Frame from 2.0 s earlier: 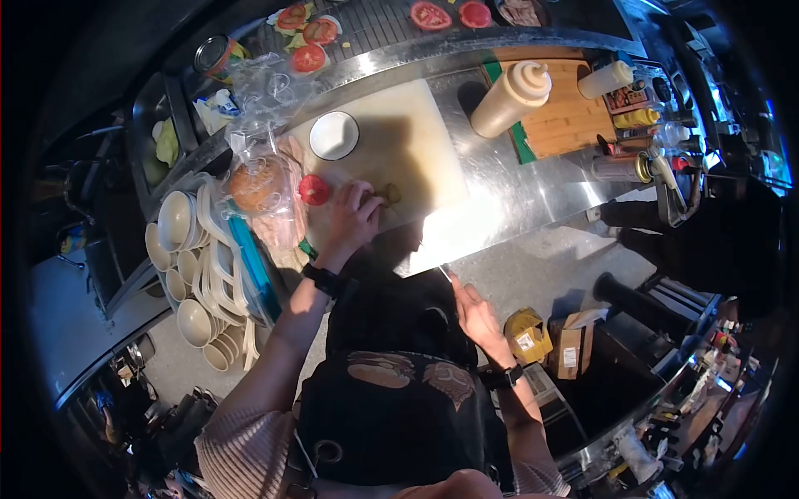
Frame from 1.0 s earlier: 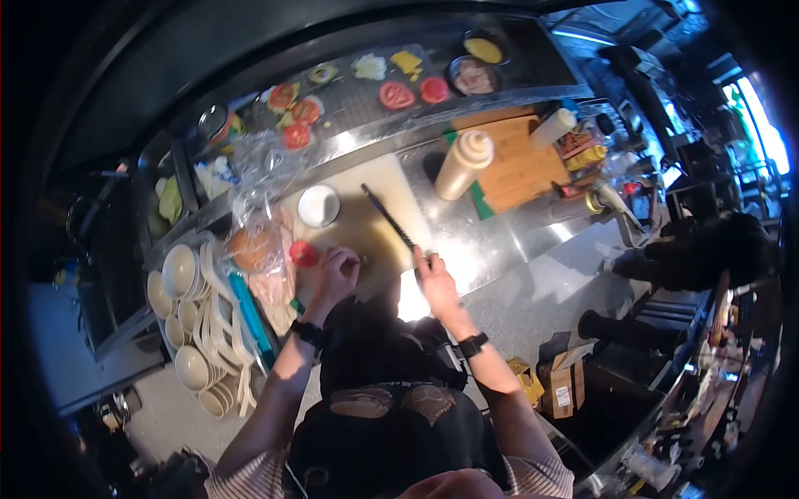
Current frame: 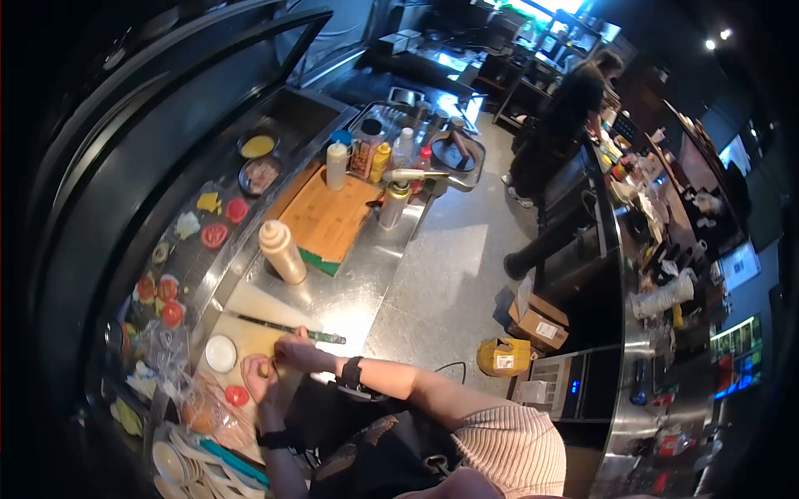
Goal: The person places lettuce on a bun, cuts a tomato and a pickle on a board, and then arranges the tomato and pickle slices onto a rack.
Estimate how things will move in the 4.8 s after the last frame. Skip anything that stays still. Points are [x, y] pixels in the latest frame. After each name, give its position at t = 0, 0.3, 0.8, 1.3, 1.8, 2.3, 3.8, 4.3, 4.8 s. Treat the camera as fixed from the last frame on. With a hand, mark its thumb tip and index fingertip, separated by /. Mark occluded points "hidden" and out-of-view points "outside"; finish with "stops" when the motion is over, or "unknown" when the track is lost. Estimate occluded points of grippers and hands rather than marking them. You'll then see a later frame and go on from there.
thin green pickle slice: [270, 366] [254, 369] [193, 309] [182, 302] [173, 297] [165, 292] stops
thin green pickle slice: [263, 369] [249, 375] [221, 386] [216, 376] [210, 371] [204, 370] [166, 291] stops
left hand: [270, 367]/[266, 361] [245, 374]/[237, 372] [212, 392]/[208, 394] [204, 377]/[199, 377] [198, 373]/[194, 374] [194, 379]/[186, 373] [195, 397]/[184, 390] [210, 414]/[200, 402] [214, 430]/[199, 416]
right hand: [278, 359]/[283, 357] [258, 369]/[258, 364] [188, 306]/[192, 303] [167, 312]/[167, 302] [161, 298]/[163, 296] [188, 360]/[197, 360] [155, 298]/[165, 281] [254, 372]/[244, 375] [275, 378]/[263, 379]

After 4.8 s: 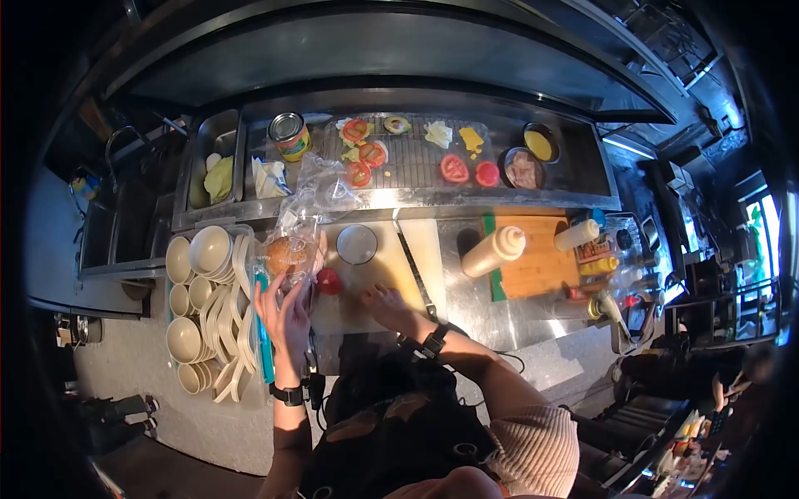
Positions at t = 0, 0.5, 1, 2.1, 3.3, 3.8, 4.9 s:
long knife with green handle: [415, 268] [415, 268] [415, 268] [418, 275] [406, 318] [434, 308] [450, 314]
small tomato end piece: [327, 282] [327, 282] [327, 282] [330, 276] [395, 285] [400, 271] [411, 247]
small green pickle chunk: [366, 296] [417, 165] hidden [420, 172] stops
left hand: [292, 298]/[298, 281] [287, 299]/[291, 282] [289, 292]/[290, 276] [332, 283]/[318, 278] [390, 289]/[390, 282] [396, 272]/[393, 268] [462, 172]/[452, 151]
right hand: [370, 308]/[362, 297] [415, 164]/[425, 158] [422, 165]/[422, 163] [430, 316]/[435, 301] [417, 360]/[421, 340] [442, 358]/[447, 341] [459, 357]/[459, 339]

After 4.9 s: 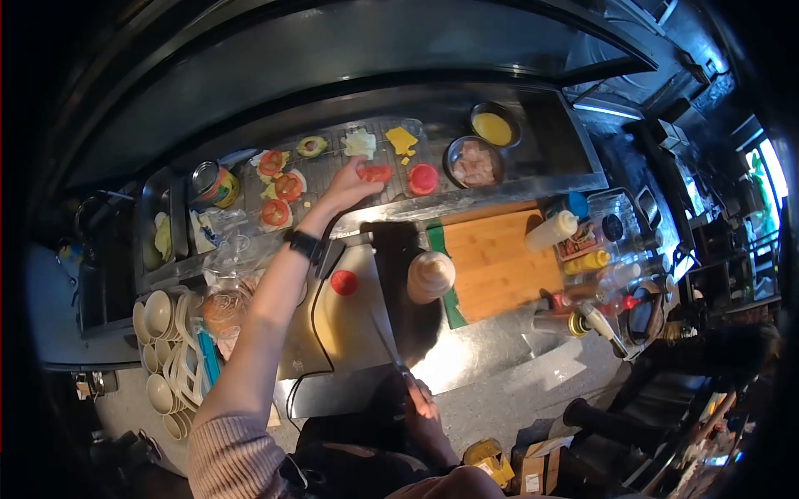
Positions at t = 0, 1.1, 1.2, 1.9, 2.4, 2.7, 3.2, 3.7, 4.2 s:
long knife with green handle: [393, 353] [320, 365] [316, 365] [329, 359] [327, 376] [325, 373] stops
large cut tomato piece: [373, 173] [295, 340] [294, 337] [309, 337] stops
left hand: [380, 187]/[371, 162] [296, 346]/[287, 323] [285, 338]/[289, 321] [304, 337]/[307, 321] [308, 336]/[307, 325] [308, 336]/[305, 323] [306, 335]/[304, 323] stops
right hand: [410, 398]/[408, 380] [351, 412]/[347, 392] [347, 414]/[340, 390] [346, 413]/[346, 387] [350, 437]/[346, 405] [345, 437]/[343, 405] [338, 439]/[338, 409] stops

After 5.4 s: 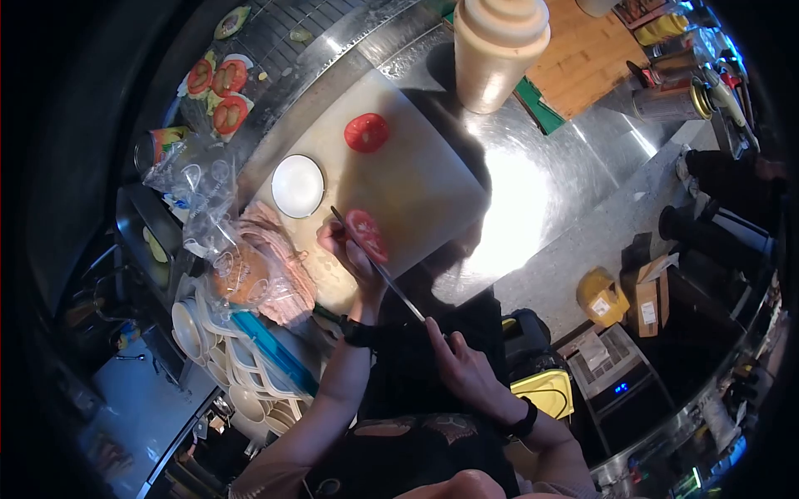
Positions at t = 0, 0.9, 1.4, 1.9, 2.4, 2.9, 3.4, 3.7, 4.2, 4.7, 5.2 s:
long knife with green handle: [393, 287] [391, 276] [396, 283] [395, 278] [402, 288] [398, 282] [396, 275] [398, 270] [410, 285] [406, 272] [416, 284]
right hand: [447, 360]/[432, 319] [437, 354]/[426, 310] [439, 357]/[428, 314] [435, 352]/[426, 308] [438, 356]/[430, 313] [440, 351]/[430, 308] [437, 345]/[427, 302] [432, 341]/[424, 297] [438, 350]/[430, 304] [433, 338]/[426, 295] [443, 343]/[433, 303]

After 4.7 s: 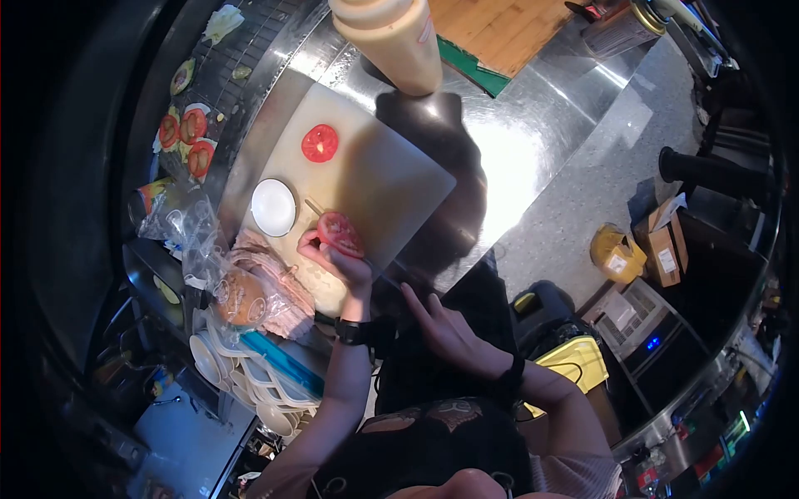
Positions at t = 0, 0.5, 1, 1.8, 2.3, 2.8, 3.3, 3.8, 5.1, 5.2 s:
long knife with green handle: [375, 264] [392, 274] [399, 273] [420, 255] [400, 202] [333, 193] stops
large cut tomato piece: [337, 233] [339, 235] [340, 235] [340, 245] [334, 250] stops
thin tomato slice: hidden hidden hidden [333, 229] [300, 225] [319, 237] [231, 189] [210, 110] [213, 26] [215, 24]
left hand: [321, 242]/[319, 230] [322, 240]/[317, 232] [321, 238]/[317, 232] [314, 225]/[310, 226] [295, 224]/[293, 218] [300, 268]/[286, 261] [196, 219]/[228, 189] [181, 129]/[195, 118] [171, 169]/[178, 148] [174, 169]/[181, 148]
right hand: [430, 326]/[411, 284] [442, 329]/[422, 291] [457, 321]/[432, 292] [485, 300]/[449, 276] [492, 238]/[454, 213] [317, 201]/[296, 241] [209, 147]/[203, 167] [209, 85]/[209, 91] [213, 32]/[206, 31] [217, 33]/[210, 32]

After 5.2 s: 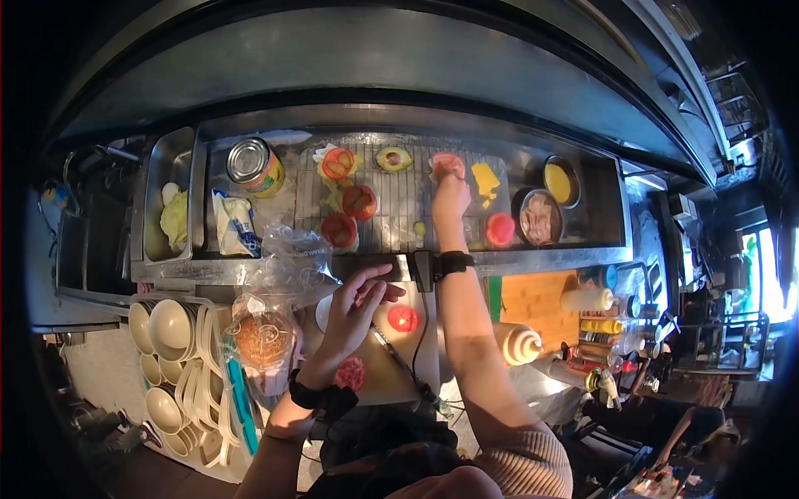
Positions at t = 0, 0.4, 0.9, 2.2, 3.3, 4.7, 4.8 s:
long knife with green handle: [398, 359] [398, 359] [398, 359] [398, 359] [420, 376] [388, 402] [387, 402]
large cut tomato piece: [350, 372] [350, 372] [349, 372] [452, 228] stops
small green pickle chunk: [419, 228] [419, 228] [419, 228] [419, 228] [392, 327] [368, 370] [368, 369]
left hand: [383, 284]/[390, 268] [371, 299]/[381, 289] [299, 361]/[309, 351] [365, 348]/[367, 343] [393, 329]/[390, 324] [367, 369]/[368, 366] [366, 369]/[368, 366]
right hand: [444, 182]/[441, 168] [497, 207]/[513, 181] [359, 396]/[347, 358] [415, 383]/[426, 362] [433, 403]/[433, 396] [402, 446]/[402, 424] [401, 446]/[402, 424]

